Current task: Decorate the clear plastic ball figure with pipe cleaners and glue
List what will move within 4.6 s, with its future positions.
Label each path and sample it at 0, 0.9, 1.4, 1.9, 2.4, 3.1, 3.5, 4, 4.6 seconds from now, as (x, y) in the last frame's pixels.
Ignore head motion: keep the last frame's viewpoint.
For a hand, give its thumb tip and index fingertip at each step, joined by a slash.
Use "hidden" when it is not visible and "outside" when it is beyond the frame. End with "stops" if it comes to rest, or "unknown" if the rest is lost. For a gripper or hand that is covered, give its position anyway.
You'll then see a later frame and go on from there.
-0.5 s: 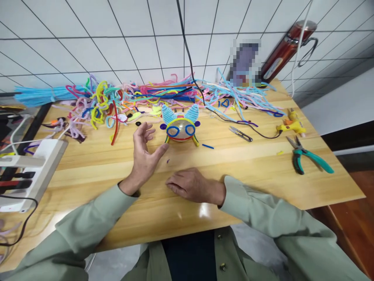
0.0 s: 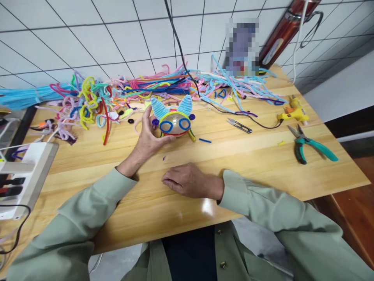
left hand: (174, 141)/(152, 103) (179, 137)/(162, 118) (164, 143)/(145, 117) (215, 224)/(225, 208) (162, 159)/(162, 149) (153, 144)/(155, 143) (141, 140)/(139, 143) (120, 140)/(117, 137) (129, 146)/(134, 147)

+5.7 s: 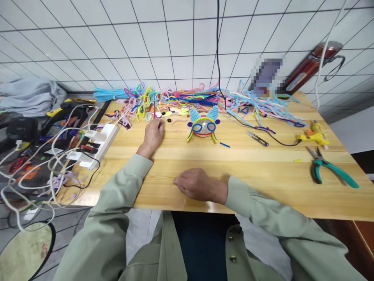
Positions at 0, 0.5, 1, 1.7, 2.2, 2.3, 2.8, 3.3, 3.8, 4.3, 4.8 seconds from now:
left hand: (162, 126)/(165, 125) (161, 122)/(161, 125) (158, 122)/(159, 120) (162, 122)/(157, 124) (160, 121)/(161, 125) (161, 122)/(160, 129) (166, 124)/(163, 129) (181, 126)/(179, 126) (200, 139)/(192, 115) (203, 140)/(196, 123) (202, 143)/(195, 125)
right hand: (178, 183)/(179, 186) (176, 182)/(174, 181) (177, 180)/(176, 180) (180, 177)/(179, 180) (176, 177)/(176, 178) (175, 178)/(176, 179) (181, 177)/(184, 180) (221, 131)/(227, 126) (209, 137)/(219, 115) (203, 140)/(214, 120) (203, 141)/(211, 122)

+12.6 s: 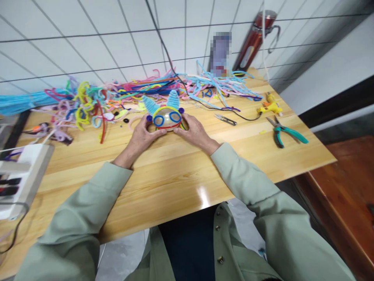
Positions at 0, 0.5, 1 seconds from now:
clear plastic ball figure with blue ears and glasses: (167, 119) (175, 117) (171, 119)

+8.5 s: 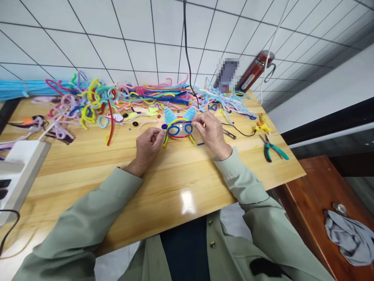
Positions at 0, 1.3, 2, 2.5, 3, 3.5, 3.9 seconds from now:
short purple pipe cleaner: (182, 122) (183, 147) (198, 153) (197, 156) (189, 153) (189, 150) (188, 148)
left hand: (163, 131)/(160, 135) (184, 147)/(182, 147) (191, 155)/(188, 156) (194, 157)/(188, 156) (190, 156)/(189, 154) (187, 155)/(190, 150) (189, 155)/(185, 148)
right hand: (191, 121)/(191, 124) (190, 142)/(189, 144) (196, 155)/(191, 148) (200, 155)/(195, 154) (197, 150)/(193, 151) (195, 147)/(191, 147) (196, 146)/(193, 146)

